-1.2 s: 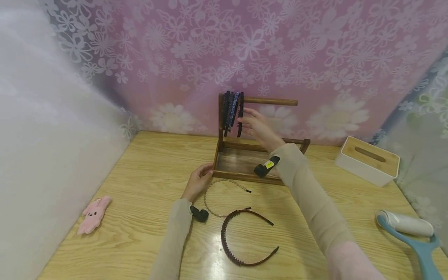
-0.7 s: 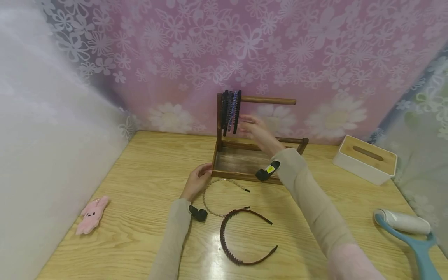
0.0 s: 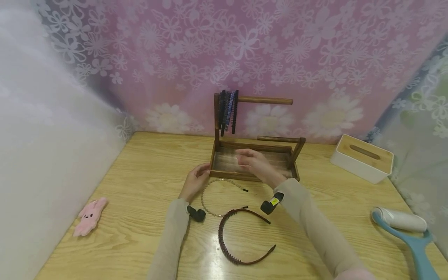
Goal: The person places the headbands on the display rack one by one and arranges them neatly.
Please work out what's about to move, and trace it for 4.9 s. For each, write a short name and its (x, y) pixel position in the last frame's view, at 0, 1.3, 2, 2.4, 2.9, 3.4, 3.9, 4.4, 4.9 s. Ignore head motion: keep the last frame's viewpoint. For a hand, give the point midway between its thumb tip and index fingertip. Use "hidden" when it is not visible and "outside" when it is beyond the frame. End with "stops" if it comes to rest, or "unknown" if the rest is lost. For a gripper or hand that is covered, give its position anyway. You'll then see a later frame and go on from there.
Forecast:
dark reddish-brown toothed headband: (240, 236) (240, 236) (240, 233) (242, 230) (251, 218) (269, 205) (288, 195) (309, 180) (313, 154)
right hand: (242, 154) (233, 246) (236, 255) (242, 253) (253, 232) (272, 207) (298, 193) (318, 174) (322, 151)

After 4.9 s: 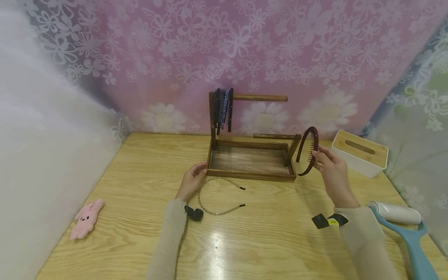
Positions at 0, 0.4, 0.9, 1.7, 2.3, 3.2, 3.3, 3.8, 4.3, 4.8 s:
dark reddish-brown toothed headband: (309, 151) (303, 142) (296, 129) (281, 114) (248, 113) (234, 109) stops
right hand: (317, 147) (310, 139) (303, 125) (287, 107) (254, 108) (242, 125) (242, 134) (228, 167) (213, 202) (222, 217)

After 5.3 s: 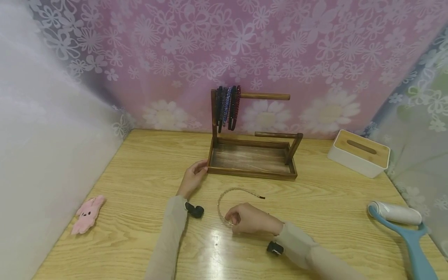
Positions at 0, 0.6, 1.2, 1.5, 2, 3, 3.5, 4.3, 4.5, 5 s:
thin pale beaded headband: (237, 206) (249, 190) (279, 187) (296, 182) (314, 156) (293, 116) (275, 115) (245, 112) (243, 112) (241, 110)
right hand: (234, 224) (250, 204) (289, 190) (307, 186) (324, 164) (301, 118) (278, 115) (251, 114) (248, 114) (247, 116)

